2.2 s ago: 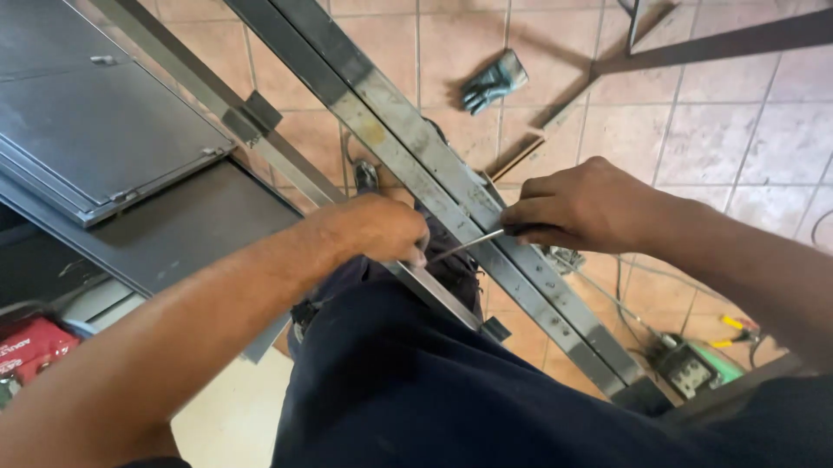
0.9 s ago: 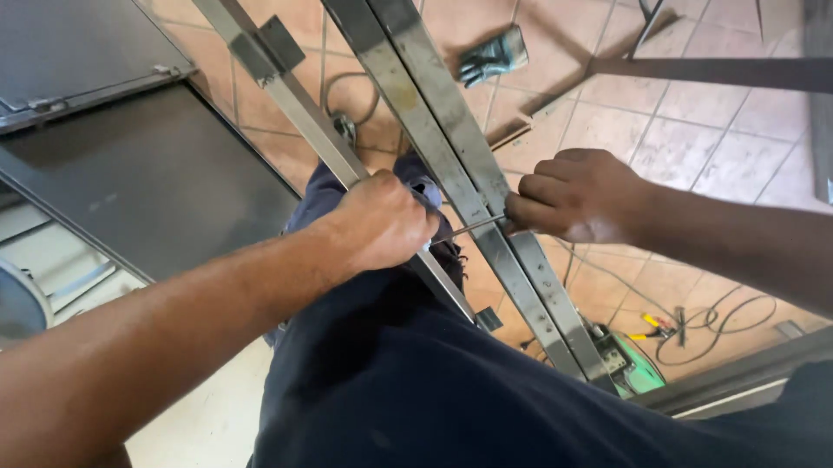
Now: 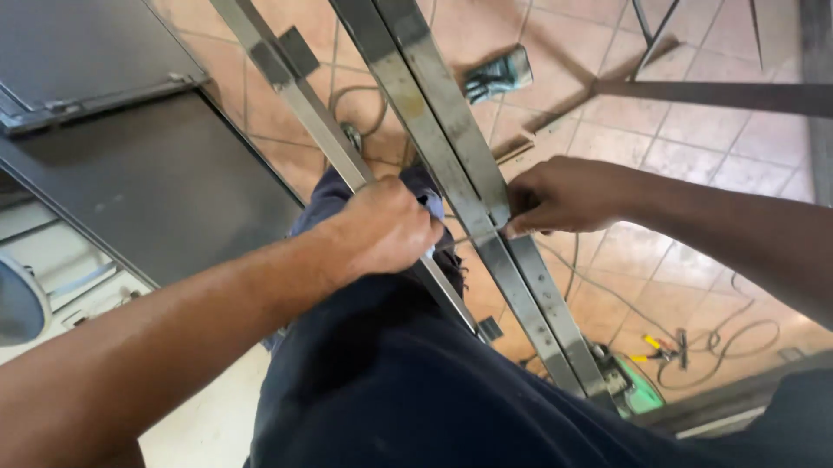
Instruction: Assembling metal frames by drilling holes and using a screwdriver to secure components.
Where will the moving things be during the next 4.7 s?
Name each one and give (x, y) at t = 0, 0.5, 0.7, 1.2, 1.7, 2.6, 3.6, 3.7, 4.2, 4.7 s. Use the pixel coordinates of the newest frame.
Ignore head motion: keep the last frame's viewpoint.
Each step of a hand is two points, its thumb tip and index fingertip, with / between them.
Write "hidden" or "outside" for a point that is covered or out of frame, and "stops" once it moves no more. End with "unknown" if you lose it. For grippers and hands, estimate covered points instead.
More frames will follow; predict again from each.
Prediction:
black-handled screwdriver: (502, 225) (505, 227) (509, 228) (595, 228) (580, 270) (558, 246) outside outside hidden hidden
left hand: (423, 230)/(413, 235) (422, 229)/(417, 229) (428, 275)/(420, 239) (433, 255)/(424, 250) (430, 241)/(414, 232) (444, 252)/(426, 228) outside outside unknown
right hand: (511, 232)/(519, 223) (507, 235)/(517, 217) (519, 237)/(525, 214) (584, 247)/(596, 232) (561, 287)/(574, 263) (535, 264)/(551, 228) outside outside outside unknown

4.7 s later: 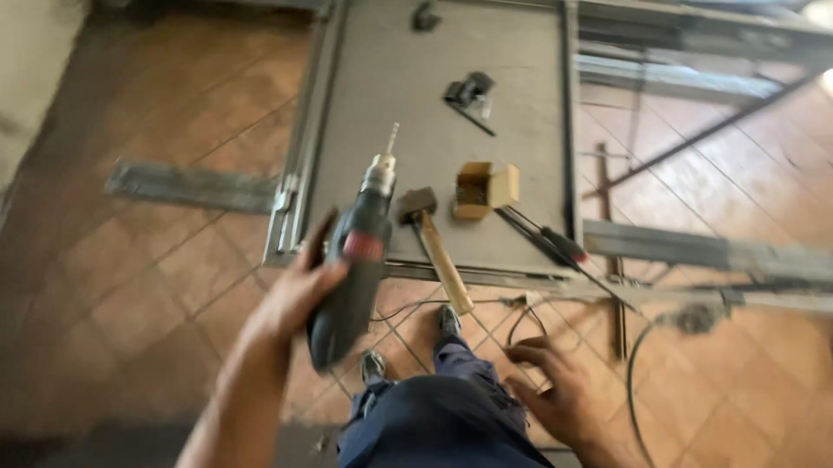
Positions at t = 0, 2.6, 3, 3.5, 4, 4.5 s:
black and red corded power drill: (355, 266) (790, 208) (782, 216) (794, 215) (794, 216) (790, 221)
left hand: (359, 270)/(338, 214) (816, 273)/(805, 292) (813, 307)/(795, 316) outside/(774, 216) outside/(787, 192) outside/(790, 193)
right hand: (513, 368)/(513, 348) (770, 197)/(766, 201) (771, 223)/(769, 227) (762, 235)/(760, 240) (763, 239)/(762, 245) (758, 246)/(758, 253)

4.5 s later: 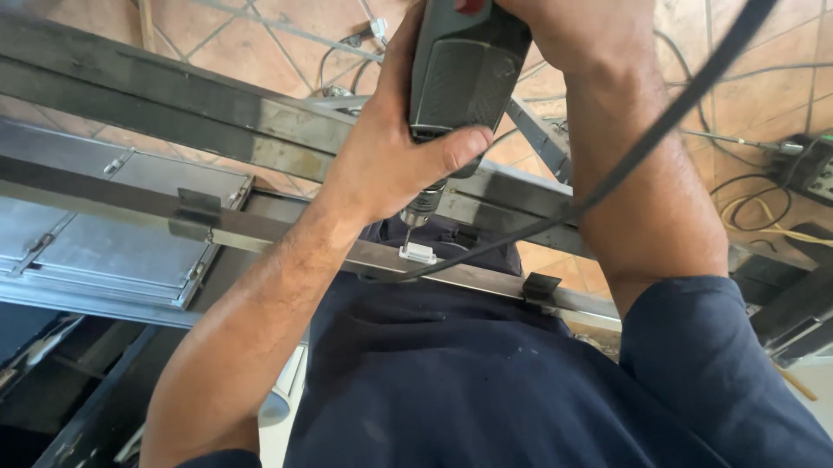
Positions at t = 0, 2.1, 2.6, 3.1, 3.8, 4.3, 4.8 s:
black and red corded power drill: (465, 75) (462, 93) (464, 93) (458, 92) outside outside outside
left hand: (483, 135)/(429, 0) (483, 144)/(439, 18) (486, 141)/(436, 18) (484, 144)/(431, 24) (412, 231)/outside outside outside

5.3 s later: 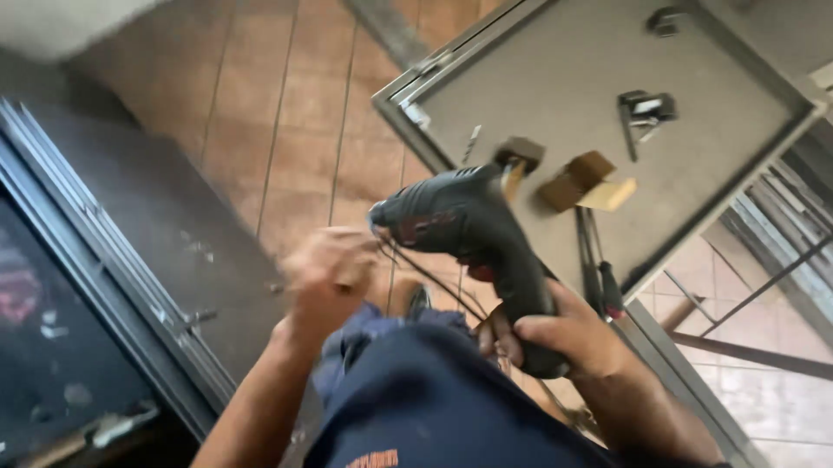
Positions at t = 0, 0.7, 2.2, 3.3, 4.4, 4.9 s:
black-handled screwdriver: (605, 270) (605, 270) (612, 261) (597, 314) (606, 235) (605, 262)
black and red corded power drill: (466, 227) (415, 195) (490, 113) stops
small open cardboard box: (583, 183) (583, 183) (583, 183) (585, 206) (576, 215) (577, 205)
left hand: (375, 260)/(363, 235) (296, 226)/(295, 219) (574, 190)/(563, 195) (567, 194)/(559, 200) (565, 200)/(568, 201) (590, 195)/(583, 195)
right hand: (517, 335)/(471, 278) (358, 225)/(365, 210) (590, 268)/(607, 257) (575, 303)/(593, 307) (611, 230)/(607, 226) (590, 236)/(607, 237)

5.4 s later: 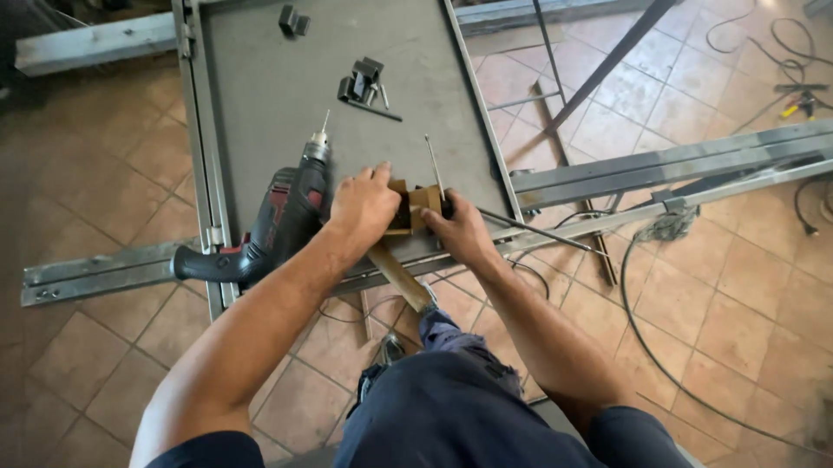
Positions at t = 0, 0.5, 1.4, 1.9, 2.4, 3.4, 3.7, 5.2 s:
black-handled screwdriver: (442, 196) (448, 194) (783, 287) outside (823, 107) (752, 106) (748, 114) (733, 123)
small metal screw: hidden hidden (712, 252) (808, 195) (754, 136) hidden hidden hidden
left hand: (391, 201)/(387, 204) (397, 205)/(397, 201) (691, 257)/(693, 243) (779, 202)/(778, 192) (748, 151)/(737, 144) (757, 166)/(747, 177) (756, 174)/(748, 185) (748, 120)/(723, 142)
right hand: (416, 210)/(431, 204) (437, 210)/(448, 203) (797, 302)/(779, 281) outside outside/(824, 102) (743, 104)/(734, 95) (739, 110)/(730, 104) (745, 103)/(728, 110)

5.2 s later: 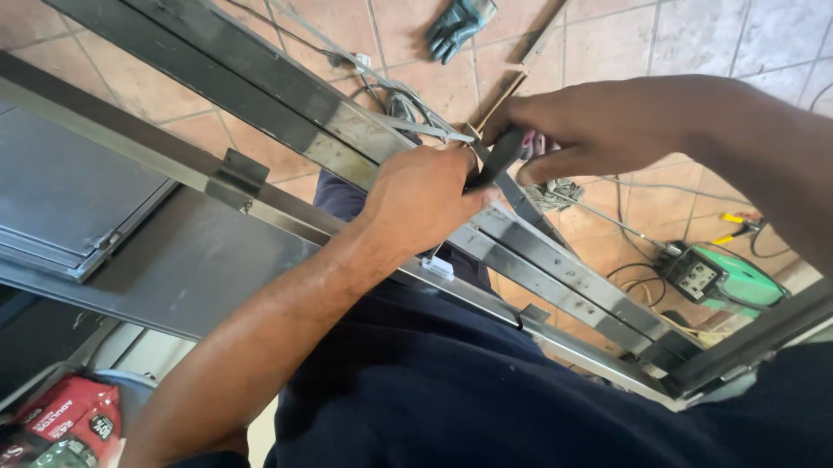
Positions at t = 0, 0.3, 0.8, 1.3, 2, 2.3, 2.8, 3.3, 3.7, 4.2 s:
black-handled screwdriver: (487, 174) (485, 176) (482, 185) (493, 187) (503, 173) (481, 175) (489, 185) (491, 185) (482, 193) (486, 163)
left hand: (499, 192)/(459, 183) (503, 197)/(464, 186) (482, 207)/(445, 200) (380, 260)/(351, 235) (376, 238)/(357, 229) (373, 247)/(351, 232) (382, 242)/(355, 226) (382, 247)/(357, 225) (387, 241)/(359, 221) (462, 226)/(434, 213)
right hand: (522, 168)/(512, 152) (505, 159)/(538, 149) (520, 167)/(511, 147) (511, 190)/(513, 173) (516, 180)/(514, 159) (495, 187)/(475, 161) (496, 190)/(505, 168) (489, 188)/(509, 151) (490, 194)/(488, 165) (487, 189)/(519, 159)

